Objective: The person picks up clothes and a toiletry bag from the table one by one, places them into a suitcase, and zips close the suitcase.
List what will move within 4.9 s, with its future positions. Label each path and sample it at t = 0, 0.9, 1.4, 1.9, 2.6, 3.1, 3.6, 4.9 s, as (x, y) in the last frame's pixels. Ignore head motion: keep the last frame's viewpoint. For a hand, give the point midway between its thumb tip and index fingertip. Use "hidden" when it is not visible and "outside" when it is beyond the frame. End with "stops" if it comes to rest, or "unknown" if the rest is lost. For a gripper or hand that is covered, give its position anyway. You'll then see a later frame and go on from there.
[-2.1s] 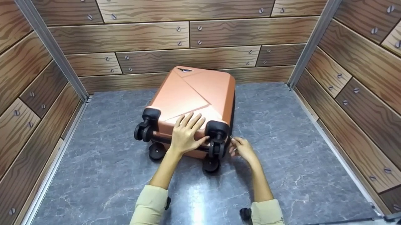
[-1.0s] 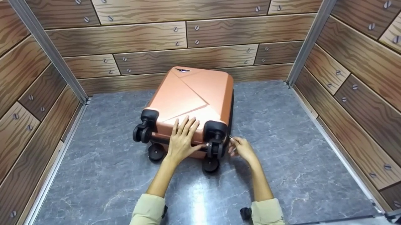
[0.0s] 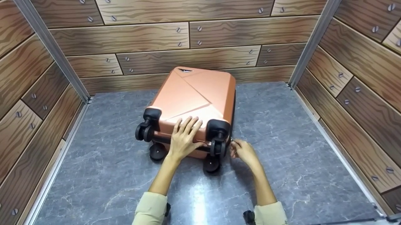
left hand: (209, 135) (209, 135) (206, 133) (195, 129) (210, 127) stops
right hand: (236, 148) (229, 160) (228, 161) (229, 160) (243, 149) (242, 148) (239, 148) (222, 154)

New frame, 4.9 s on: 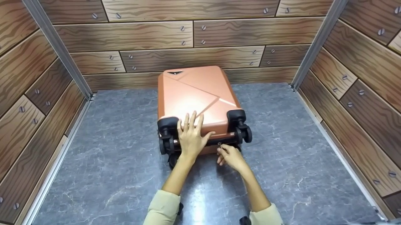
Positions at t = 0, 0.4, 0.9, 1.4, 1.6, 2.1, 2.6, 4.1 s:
left hand: (215, 126) (214, 126) (214, 127) (214, 127) (214, 128) (219, 148) (230, 151) (224, 153)
right hand: (223, 154) (227, 157) (229, 130) (222, 125) stops

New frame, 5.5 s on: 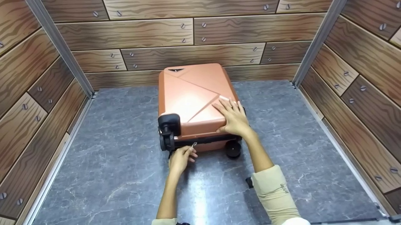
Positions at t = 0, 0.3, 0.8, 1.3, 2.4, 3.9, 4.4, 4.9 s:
left hand: (201, 151) (199, 151) (191, 152) (186, 153) (174, 153) (163, 138) (164, 134) (164, 133)

